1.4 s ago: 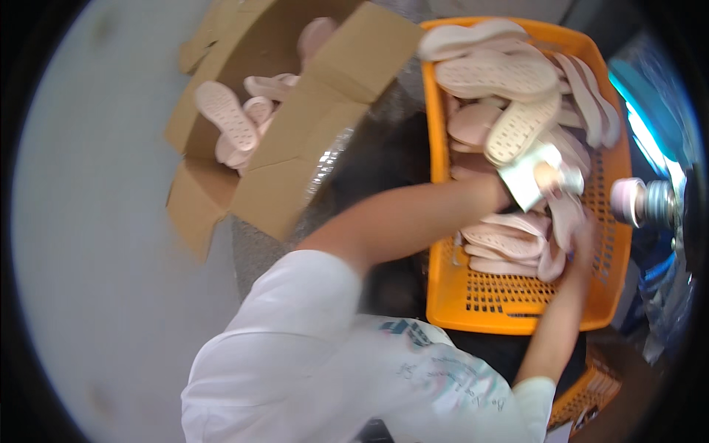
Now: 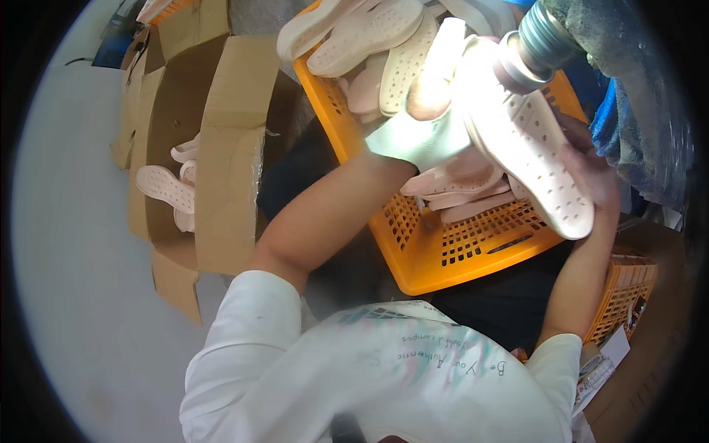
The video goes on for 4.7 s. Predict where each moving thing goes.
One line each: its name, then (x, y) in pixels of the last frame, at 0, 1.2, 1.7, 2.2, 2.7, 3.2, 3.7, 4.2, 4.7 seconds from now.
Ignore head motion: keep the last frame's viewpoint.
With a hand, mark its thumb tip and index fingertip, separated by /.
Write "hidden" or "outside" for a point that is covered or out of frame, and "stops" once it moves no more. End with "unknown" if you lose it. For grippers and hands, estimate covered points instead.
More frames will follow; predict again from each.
pale pink perforated shoe sole: (525, 138) (539, 141) (513, 136) (517, 77) (516, 170) (508, 79) (457, 39) (493, 135) (458, 68)
left hand: (471, 62)/(494, 46) (527, 75)/(547, 64) (493, 88)/(507, 58) (489, 57)/(498, 24) (506, 94)/(512, 62) (439, 7)/outside outside (395, 20)/(441, 22) outside
right hand: (557, 142)/(549, 119) (576, 160)/(561, 139) (532, 109)/(532, 87) (558, 80)/(560, 65) (499, 272)/(532, 229) (557, 141)/(536, 106) (514, 100)/(513, 77) (528, 255)/(548, 198) (528, 147)/(512, 113)

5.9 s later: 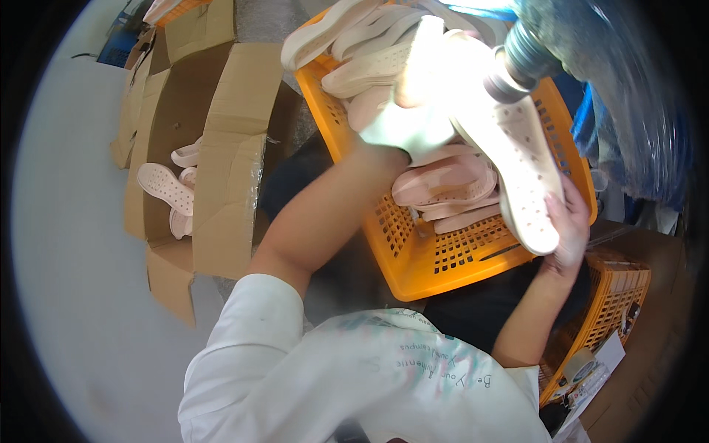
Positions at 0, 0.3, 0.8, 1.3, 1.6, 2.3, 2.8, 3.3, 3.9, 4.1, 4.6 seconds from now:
pale pink perforated shoe sole: (507, 142) (510, 129) (527, 142) (527, 152) (539, 161) (524, 168) (498, 106) (533, 131) (508, 127) (498, 87) (454, 56)
left hand: (463, 59)/(482, 58) (421, 22)/(455, 29) (467, 65)/(497, 59) (477, 69)/(504, 68) (489, 95)/(504, 73) (495, 103)/(507, 70) (476, 64)/(479, 21) (476, 67)/(494, 61) (471, 54)/(490, 43) (447, 18)/(462, 10) (401, 14)/(416, 11)
right hand: (549, 197)/(548, 169) (553, 177)/(545, 151) (560, 142)/(554, 121) (556, 155)/(556, 136) (578, 154)/(581, 144) (546, 153)/(540, 135) (522, 79)/(522, 59) (585, 189)/(599, 178) (529, 208)/(539, 157) (541, 147)/(534, 117) (501, 114)/(503, 85)

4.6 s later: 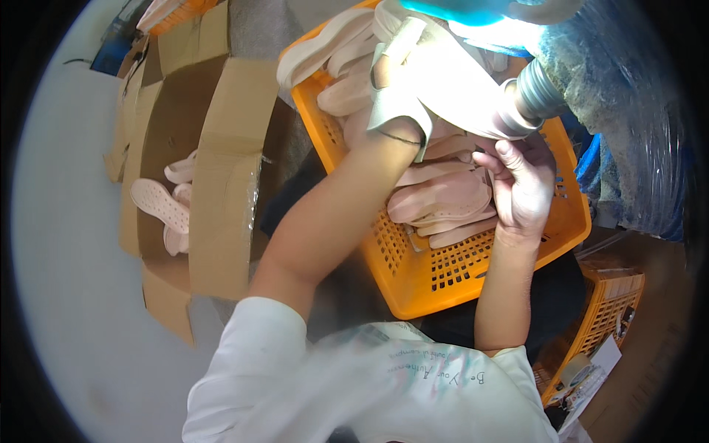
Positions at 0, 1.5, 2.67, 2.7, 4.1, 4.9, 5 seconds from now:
pale pink perforated shoe sole: (456, 80) (401, 127) hidden hidden hidden hidden hidden
pale pink perforated shoe sole: (352, 91) hidden (460, 216) (459, 212) (523, 178) (530, 194) (527, 192)
left hand: (402, 33)/(416, 28) (316, 71)/(363, 61) (441, 132)/(446, 127) (445, 126)/(452, 120) (478, 97)/(509, 95) (498, 100)/(521, 103) (497, 97)/(520, 101)
right hand: (502, 140)/(504, 109) (479, 209)/(464, 175) (479, 282)/(502, 244) (473, 297)/(498, 251) (549, 175)/(542, 137) (562, 188)/(560, 170) (560, 191)/(554, 169)

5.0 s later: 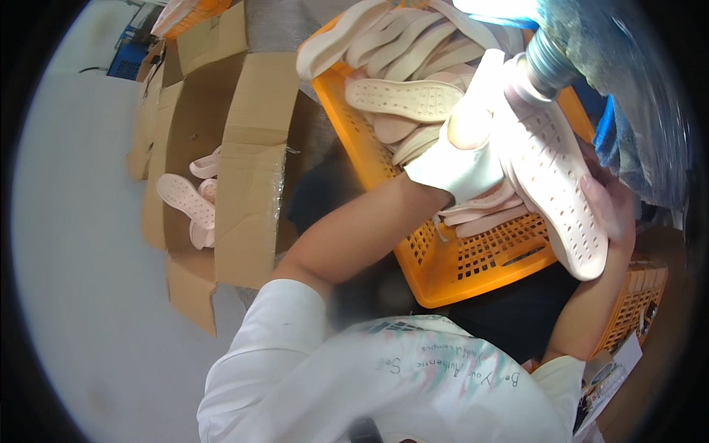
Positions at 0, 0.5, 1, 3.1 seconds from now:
pale pink perforated shoe sole: (551, 177) (533, 181) (519, 111) (347, 71)
left hand: (515, 80)/(539, 83) (508, 94)/(530, 94) (484, 67)/(506, 62) (295, 32)/(343, 1)
right hand: (584, 178)/(578, 155) (563, 141)/(556, 114) (542, 72)/(539, 50) (493, 146)/(488, 142)

